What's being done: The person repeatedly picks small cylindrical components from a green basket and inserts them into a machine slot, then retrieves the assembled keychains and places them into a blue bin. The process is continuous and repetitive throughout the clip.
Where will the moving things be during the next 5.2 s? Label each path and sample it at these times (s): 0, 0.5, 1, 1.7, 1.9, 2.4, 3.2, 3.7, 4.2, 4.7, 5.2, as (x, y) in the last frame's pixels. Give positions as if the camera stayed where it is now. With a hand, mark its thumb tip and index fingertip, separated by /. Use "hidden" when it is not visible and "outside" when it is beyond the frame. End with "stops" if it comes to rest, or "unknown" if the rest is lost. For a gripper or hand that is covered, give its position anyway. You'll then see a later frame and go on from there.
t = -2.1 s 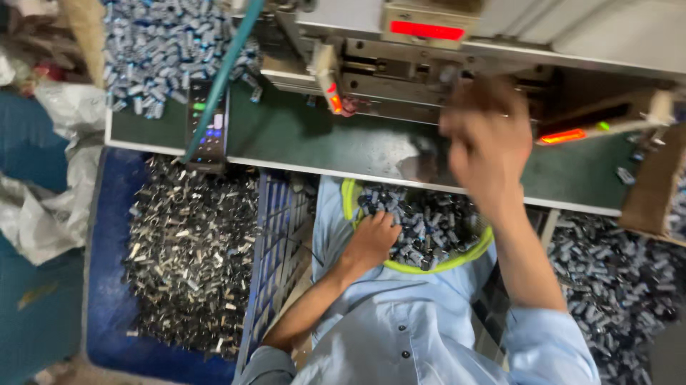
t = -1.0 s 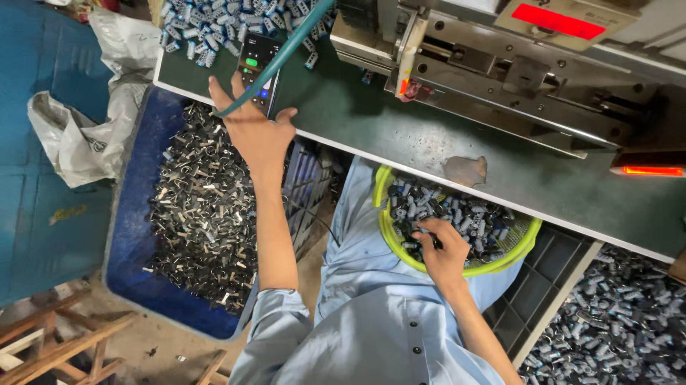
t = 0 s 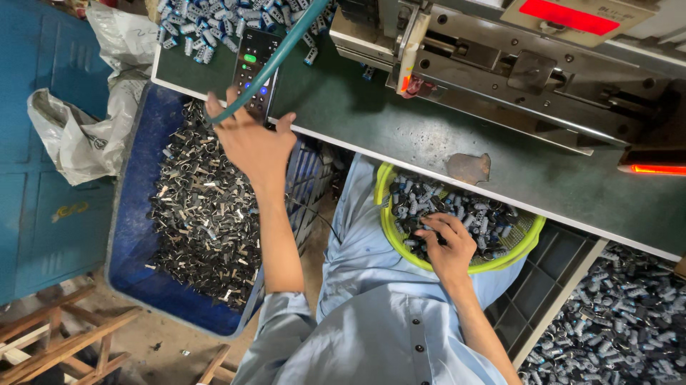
small blue-grey cylindrical component: (422, 222) (434, 221) (450, 225) (552, 98) (546, 66) (536, 79) hidden hidden hidden hidden hidden
small blue-grey cylindrical component: hidden hidden hidden hidden hidden hidden hidden hidden hidden (419, 230) (431, 240)
left hand: (292, 117)/(231, 90) (386, 187)/(382, 171) (438, 232)/(438, 225) (421, 235)/(414, 235) (422, 238)/(412, 237) (414, 235)/(410, 235) (430, 229)/(433, 217) (416, 238)/(415, 229) (393, 240)/(395, 240) (406, 235)/(406, 221) (409, 242)/(421, 235)
right hand: (426, 229)/(426, 220) (430, 226)/(436, 216) (454, 222)/(467, 218) (561, 113)/(582, 109) (561, 71)/(563, 63) (425, 224)/(428, 205) (435, 228)/(447, 226) (425, 233)/(439, 222) (416, 191)/(425, 185) (437, 228)/(430, 218) (427, 246)/(442, 240)

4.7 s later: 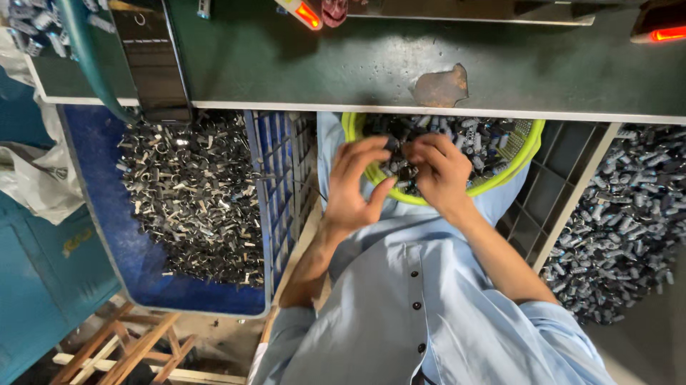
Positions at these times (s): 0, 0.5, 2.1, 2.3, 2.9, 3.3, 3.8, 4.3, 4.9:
small blue-grey cylindrical component: (405, 163) (418, 173) hidden hidden hidden hidden hidden hidden hidden
small blue-grey cylindrical component: hidden hidden hidden hidden hidden (424, 170) (457, 159) (440, 140) outside
left hand: (389, 178)/(383, 162) (393, 184)/(403, 175) outside outside (391, 179)/(384, 159) (411, 177)/(404, 167) (341, 213)/(360, 202) (403, 108)/(403, 108) (408, 122)/(417, 111)
right hand: (424, 154)/(413, 146) (416, 179)/(431, 167) (616, 231)/(603, 214) outside (454, 210)/(454, 172) (430, 171)/(445, 161) (458, 154)/(470, 154) (434, 140)/(460, 133) outside

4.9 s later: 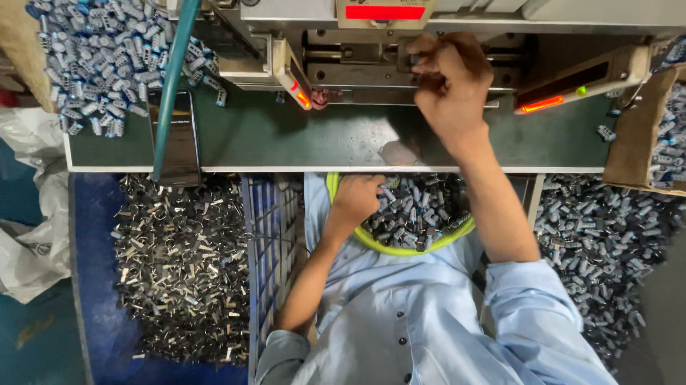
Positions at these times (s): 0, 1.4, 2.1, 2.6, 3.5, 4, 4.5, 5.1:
small blue-grey cylindrical component: hidden (404, 189) (403, 41) (394, 42) hidden hidden hidden hidden
small blue-grey cylindrical component: hidden hidden hidden hidden (430, 182) (402, 185) (403, 35) hidden
left hand: (380, 188)/(386, 179) (371, 233)/(375, 229) (360, 201)/(370, 211) (372, 201)/(377, 205) (400, 194)/(396, 196) (236, 253)/(244, 242) (305, 176)/(301, 171) (351, 204)/(350, 200)
right hand: (436, 69)/(432, 65) (400, 195)/(413, 184) (431, 51)/(423, 34) (379, 217)/(381, 208) (426, 176)/(437, 173) (403, 182)/(413, 176) (424, 26)/(424, 18) (407, 199)/(392, 199)

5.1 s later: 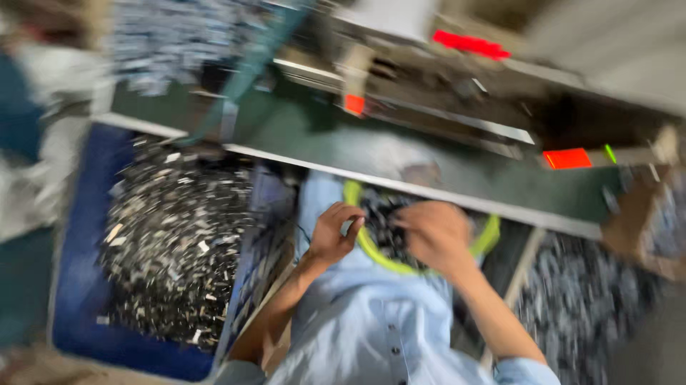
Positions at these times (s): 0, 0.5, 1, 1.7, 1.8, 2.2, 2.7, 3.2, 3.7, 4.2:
small blue-grey cylindrical component: hidden hidden (401, 230) (401, 229) (405, 231) (411, 222) (452, 93) (458, 97) hidden hidden
small blue-grey cylindrical component: hidden hidden hidden hidden hidden hidden hidden (380, 215) (389, 219) (469, 145)
left hand: (360, 219)/(360, 215) (382, 224)/(384, 214) (399, 234)/(399, 220) (400, 232)/(397, 221) (399, 232)/(399, 223) (378, 232)/(388, 232) (363, 215)/(369, 224) (361, 215)/(362, 214) (370, 227)/(379, 219) (368, 249)/(365, 240)
right hand: (418, 228)/(405, 224) (408, 225)/(410, 211) (407, 233)/(409, 221) (408, 235)/(408, 226) (409, 233)/(421, 223) (414, 223)/(424, 218) (474, 99)/(466, 88) (375, 224)/(379, 205) (388, 228)/(399, 217) (464, 156)/(481, 154)

